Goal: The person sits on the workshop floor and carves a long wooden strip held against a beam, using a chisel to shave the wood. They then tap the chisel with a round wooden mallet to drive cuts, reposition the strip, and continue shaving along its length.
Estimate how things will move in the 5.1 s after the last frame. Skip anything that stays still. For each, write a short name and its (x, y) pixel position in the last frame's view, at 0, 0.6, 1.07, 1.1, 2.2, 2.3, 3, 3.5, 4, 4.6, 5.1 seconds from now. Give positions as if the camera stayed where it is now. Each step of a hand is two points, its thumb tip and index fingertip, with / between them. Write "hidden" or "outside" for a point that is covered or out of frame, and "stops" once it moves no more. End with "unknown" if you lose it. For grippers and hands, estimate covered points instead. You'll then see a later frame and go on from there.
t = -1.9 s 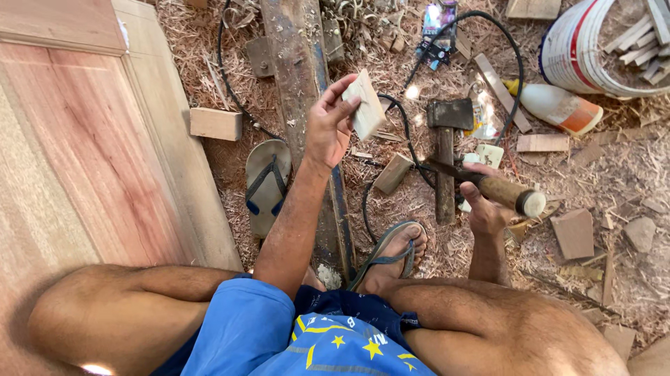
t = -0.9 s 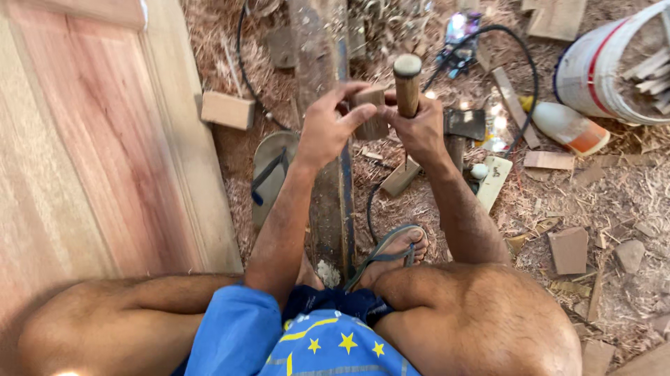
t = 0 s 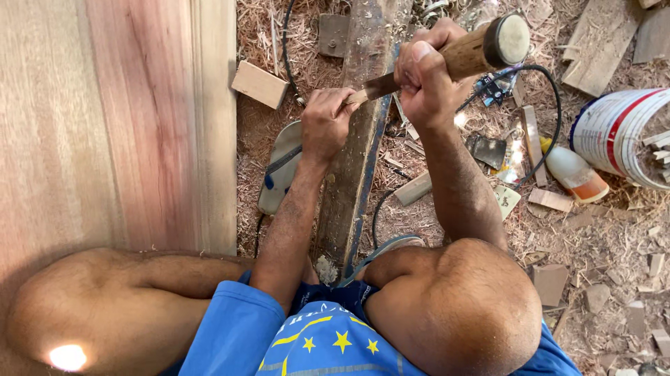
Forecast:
wooden-handled chisel: (440, 63) (311, 140) (300, 140) (300, 138) (409, 71) (412, 65) (418, 75) (389, 66) (417, 104) (381, 101) (384, 82)
small flat wood block: (354, 98) (353, 106) (350, 107) (349, 106) (357, 103) (362, 100) (363, 105) hidden hidden hidden (357, 113)
left hand: (355, 101)/(350, 91) (351, 122)/(347, 107) (339, 121)/(334, 107) (339, 120)/(334, 106) (362, 102)/(357, 95) (362, 102)/(360, 96) (362, 104)/(360, 98) (357, 105)/(359, 97) (357, 115)/(359, 104) (354, 112)/(355, 99) (357, 115)/(354, 106)
right hand: (419, 54)/(424, 63) (279, 142)/(292, 139) (271, 134)/(283, 135) (271, 132)/(283, 133) (387, 40)/(388, 55) (389, 41)/(388, 56) (383, 47)/(386, 59) (359, 44)/(369, 58) (375, 72)/(380, 88) (357, 87)/(361, 96) (364, 70)/(367, 82)

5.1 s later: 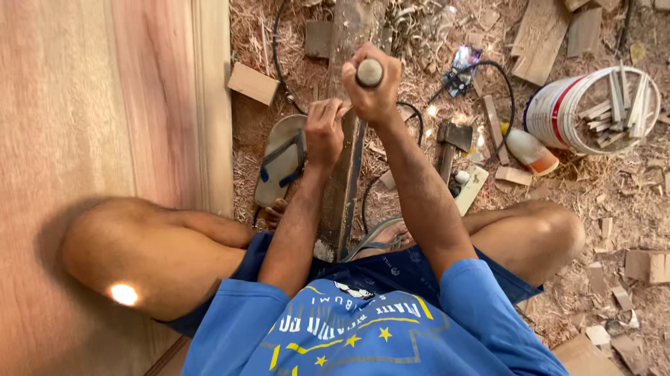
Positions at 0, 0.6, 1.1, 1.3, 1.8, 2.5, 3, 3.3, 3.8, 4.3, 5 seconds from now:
wooden-handled chisel: (367, 75) (364, 87) (422, 66) (419, 81) (394, 84) (296, 144) (365, 91) (377, 88) (379, 91) (384, 79) (362, 82)
left hand: (343, 109)/(341, 101) (341, 110)/(340, 101) (340, 112)/(337, 102) (342, 111)/(338, 99) (345, 112)/(340, 101) (337, 137)/(330, 128) (339, 115)/(333, 110) (341, 112)/(342, 107) (348, 111)/(346, 99) (348, 112)/(347, 100) (339, 106)/(339, 95)
right hand: (349, 65)/(352, 76) (343, 76)/(349, 85) (412, 47)/(411, 55) (406, 58)/(402, 67) (372, 60)/(373, 72) (262, 153)/(272, 144) (341, 75)/(341, 83) (355, 69)/(358, 82) (356, 77)/(357, 86) (357, 74)/(368, 69) (342, 74)/(345, 84)

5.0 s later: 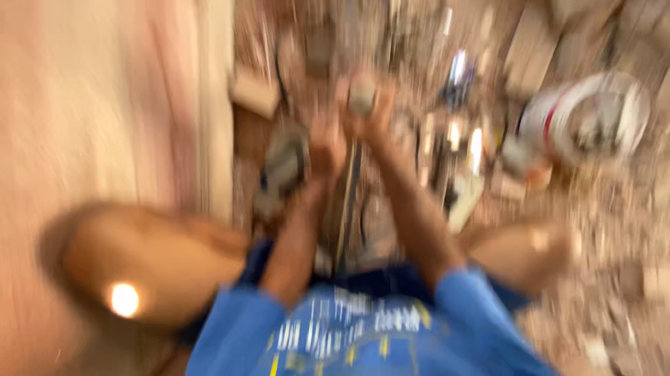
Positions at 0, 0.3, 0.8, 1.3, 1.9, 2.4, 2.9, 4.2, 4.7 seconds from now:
wooden-handled chisel: (361, 96) (381, 91) (396, 99) (373, 112) (305, 158) (380, 102) (379, 97) (389, 110) (391, 92)
left hand: (338, 120)/(338, 109) (340, 123)/(339, 120) (346, 125)/(342, 118) (347, 124)/(342, 117) (322, 129)/(316, 122) (335, 126)/(332, 120) (348, 121)/(346, 117) (347, 126)/(347, 123) (350, 125)/(348, 122)
right hand: (342, 88)/(345, 98) (368, 73)/(370, 84) (381, 81)/(379, 90) (347, 99)/(351, 107) (274, 163)/(284, 158) (361, 83)/(364, 95) (357, 85)/(358, 96) (360, 93)/(362, 104) (367, 75)/(369, 85)

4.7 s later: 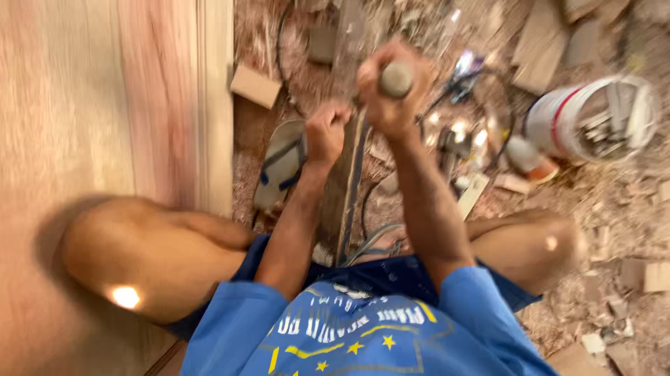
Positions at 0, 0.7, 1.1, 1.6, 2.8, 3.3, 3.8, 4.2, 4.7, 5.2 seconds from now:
wooden-handled chisel: (394, 80) (387, 93) (367, 97) (412, 79) (299, 153) (354, 109) (385, 100) (391, 115) (384, 83) (404, 121)
left hand: (350, 114)/(348, 111) (348, 112)/(345, 110) (338, 118)/(337, 118) (341, 116)/(340, 115) (335, 118)/(331, 109) (337, 117)/(335, 109) (344, 116)/(343, 113) (346, 117)/(347, 114) (347, 111)/(346, 115) (347, 118)/(349, 116)
right hand: (368, 62)/(370, 72) (366, 80)/(371, 80) (349, 82)/(354, 80) (405, 55)/(404, 67) (283, 143)/(289, 145) (331, 99)/(334, 96) (362, 85)/(366, 95) (357, 89)/(362, 97) (362, 74)/(369, 85) (369, 92)/(371, 96)

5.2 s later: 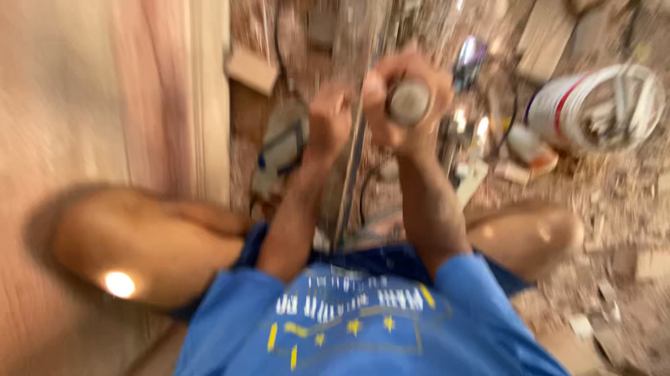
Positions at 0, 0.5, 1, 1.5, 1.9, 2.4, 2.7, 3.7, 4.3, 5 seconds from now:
wooden-handled chisel: (407, 100) (370, 65) (465, 53) (490, 82) (479, 107) (436, 109) (429, 128) (433, 127) (386, 113) (362, 99)
thin pale wooden strip: hidden hidden (372, 75) (388, 74) (361, 26) outside (374, 21) (375, 30) (380, 43) (366, 25)
left hand: (347, 97)/(349, 95) (345, 87)/(347, 91) (307, 64)/(309, 70) (376, 76)/(381, 73) (349, 23)/(342, 5) (358, 9)/outside (373, 32)/(369, 17) (368, 47)/(367, 38) (371, 56)/(366, 63) (350, 49)/(347, 55)
right hand: (371, 68)/(374, 73) (349, 48)/(353, 55) (492, 25)/(497, 28) (482, 63)/(488, 80) (499, 113)/(481, 111) (427, 152)/(428, 133) (428, 148)/(427, 139) (421, 154)/(426, 142) (378, 138)/(394, 119) (354, 130)/(369, 113)

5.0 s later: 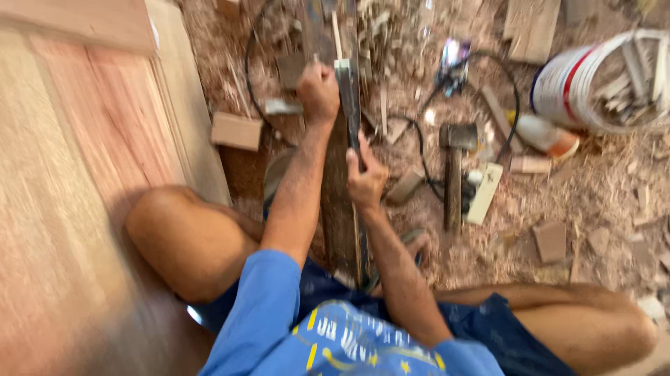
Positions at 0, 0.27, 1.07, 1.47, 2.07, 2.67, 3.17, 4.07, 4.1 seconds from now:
wooden-handled chisel: (352, 117) (348, 104) (349, 110) (346, 86) (338, 84) (344, 100) (345, 127) (347, 98) (347, 108)
thin pale wooden strip: (337, 40) (335, 32) (334, 35) (330, 30) (325, 51) (327, 55) (329, 57) (330, 47) (332, 44)
left hand: (328, 66)/(327, 73) (326, 58)/(326, 65) (331, 71)/(327, 76) (332, 69)/(325, 76) (330, 74)/(323, 80) (332, 82)/(329, 79) (326, 80)/(324, 82) (332, 75)/(328, 82) (332, 75)/(329, 82)
right hand: (351, 150)/(363, 129) (351, 141)/(361, 118) (349, 130)/(359, 111) (349, 120)/(358, 102) (343, 112)/(351, 91) (346, 119)/(357, 101) (347, 151)/(357, 132) (350, 131)/(357, 113) (350, 130)/(357, 111)

